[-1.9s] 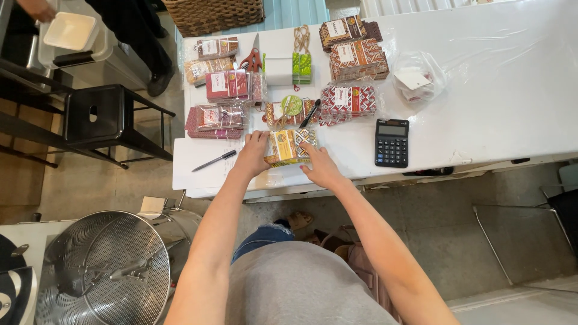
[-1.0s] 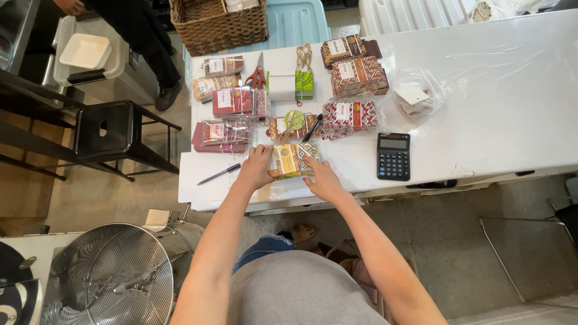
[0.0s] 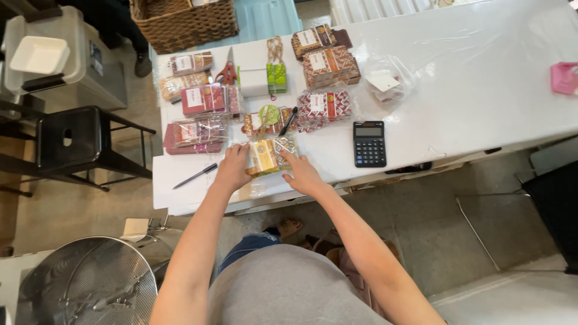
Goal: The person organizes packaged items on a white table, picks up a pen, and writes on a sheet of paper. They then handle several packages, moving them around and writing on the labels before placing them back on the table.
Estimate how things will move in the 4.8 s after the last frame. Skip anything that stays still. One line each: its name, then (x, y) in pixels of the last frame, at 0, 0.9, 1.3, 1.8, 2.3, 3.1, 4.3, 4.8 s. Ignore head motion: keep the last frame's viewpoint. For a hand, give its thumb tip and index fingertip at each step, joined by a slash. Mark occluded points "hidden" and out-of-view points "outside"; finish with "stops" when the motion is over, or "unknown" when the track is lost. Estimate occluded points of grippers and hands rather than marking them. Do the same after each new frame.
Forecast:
left hand: (248, 177)/(247, 146) (250, 178)/(248, 146) (250, 178)/(248, 146) (249, 177)/(249, 146) (249, 177)/(248, 146) (255, 154)/(224, 118) (290, 203)/(298, 196) (253, 179)/(232, 142)
right hand: (284, 176)/(279, 155) (285, 176)/(279, 156) (285, 177)/(279, 157) (285, 178)/(279, 157) (284, 177)/(278, 157) (285, 177)/(278, 158) (280, 160)/(282, 139) (259, 170)/(254, 163)

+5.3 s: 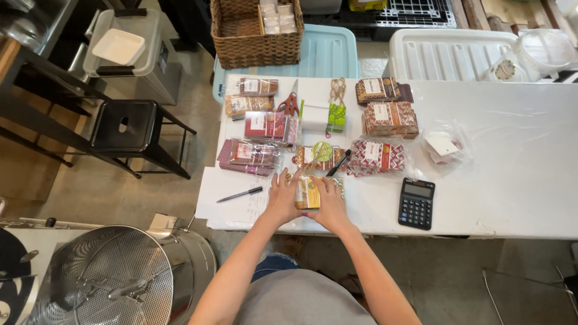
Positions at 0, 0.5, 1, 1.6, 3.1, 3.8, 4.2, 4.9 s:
left hand: (304, 216)/(298, 170) (14, 194)/outside (245, 177)/(241, 169) (257, 188)/(256, 183) (279, 199)/(275, 193) (279, 196)/(275, 192) (282, 195)/(276, 193) (284, 204)/(277, 193)
right hand: (306, 215)/(312, 179) (305, 213)/(315, 179) (305, 213)/(314, 178) (307, 212)/(315, 179) (305, 213)/(314, 180) (305, 213)/(314, 180) (306, 217)/(319, 180) (322, 223)/(325, 201)

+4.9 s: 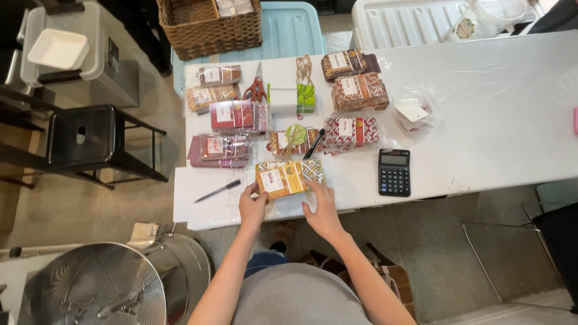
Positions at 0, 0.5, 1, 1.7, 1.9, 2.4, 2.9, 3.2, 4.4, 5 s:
plastic-wrapped pack of maroon labels: (226, 146) (226, 146) (226, 146) (223, 153) (223, 154) (220, 163) (219, 171) (222, 177) (196, 207) (208, 209)
left hand: (265, 193)/(257, 183) (263, 205)/(254, 189) (208, 164)/(202, 156) (206, 147)/(206, 143) (206, 153)/(206, 149) (198, 171)/(197, 170) (199, 186)/(197, 186) (204, 192)/(201, 192) (188, 178)/(200, 193) (190, 177)/(203, 201)
right hand: (305, 206)/(305, 183) (306, 239)/(304, 226) (287, 254)/(287, 244) (201, 174)/(213, 172) (205, 174)/(214, 173) (209, 186)/(223, 182) (222, 194)/(224, 189) (226, 197)/(226, 192) (213, 182)/(204, 201) (229, 187)/(226, 189)

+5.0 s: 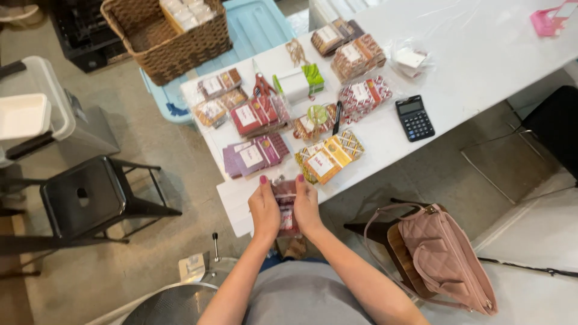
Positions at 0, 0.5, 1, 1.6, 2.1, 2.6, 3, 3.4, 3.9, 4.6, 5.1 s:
plastic-wrapped pack of maroon labels: (286, 206) (284, 231) (276, 215) (257, 189) (258, 206) (262, 169) (243, 162) (216, 156) (204, 165) (219, 158) (222, 163)
left hand: (262, 181)/(279, 200) (266, 197)/(281, 216) (258, 184)/(277, 193) (249, 155)/(251, 165) (261, 204)/(259, 197) (251, 181)/(257, 170) (239, 151)/(240, 160) (225, 142)/(222, 153) (220, 152)/(214, 168) (221, 145)/(225, 159) (224, 150)/(230, 160)
right hand: (300, 177)/(290, 184) (290, 199)/(281, 217) (286, 187)/(276, 202) (267, 171)/(269, 176) (279, 194)/(279, 198) (285, 197)/(280, 198) (264, 160)/(258, 163) (238, 153)/(243, 150) (233, 161)/(225, 165) (237, 163)/(229, 162) (229, 167)/(225, 168)

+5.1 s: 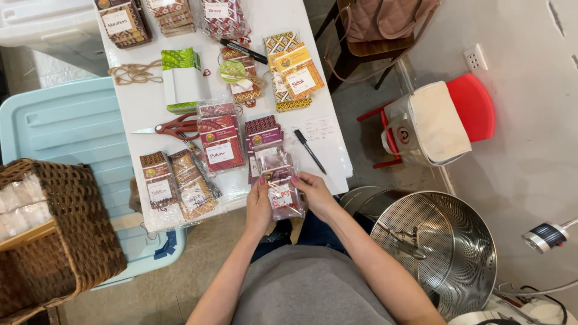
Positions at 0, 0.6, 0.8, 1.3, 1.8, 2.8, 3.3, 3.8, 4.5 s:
plastic-wrapped pack of maroon labels: (280, 185) (270, 174) (270, 170) (294, 144) (300, 134) (303, 148) stops
black ballpoint pen: (311, 152) (310, 150) (318, 147) (371, 164) (356, 162) (338, 171) (367, 168) (361, 145) (355, 144)
left hand: (263, 181)/(272, 179) (253, 172)/(256, 170) (252, 169)/(255, 168) (292, 164)/(289, 146) (294, 159)/(293, 131) (298, 169)/(297, 151) (296, 171)/(292, 150) stops
right hand: (289, 177)/(287, 181) (315, 163)/(318, 160) (322, 164)/(321, 163) (349, 152)/(353, 162) (341, 144)/(333, 149) (316, 163)/(319, 166) (373, 151)/(352, 151) (355, 123)/(344, 136) (351, 127)/(339, 140)

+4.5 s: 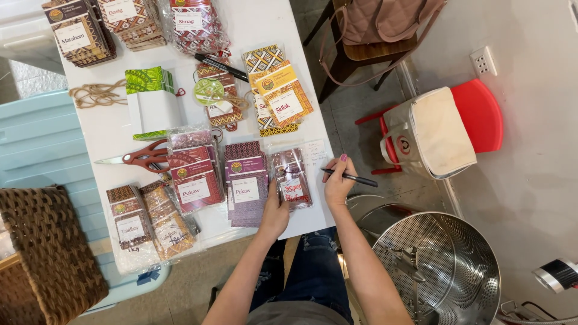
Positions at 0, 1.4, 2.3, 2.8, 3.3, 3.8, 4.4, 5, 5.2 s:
plastic-wrapped pack of maroon labels: (291, 178) (290, 178) (291, 179) (290, 180) (271, 186) (179, 252) outside outside (204, 321)
black ballpoint pen: (350, 177) (327, 204) (327, 204) (320, 211) (317, 227) (244, 254) outside outside (252, 303)
left hand: (287, 203)/(278, 176) (292, 201)/(278, 174) (288, 208)/(289, 174) (289, 204)/(290, 174) (275, 215)/(270, 180) (209, 272)/(183, 245) outside outside (235, 316)/(204, 306)
right hand: (346, 155)/(332, 169) (322, 185)/(307, 185) (323, 184)/(310, 187) (312, 190)/(300, 190) (302, 200)/(286, 199) (205, 253)/(202, 254) outside outside (219, 321)/(228, 319)

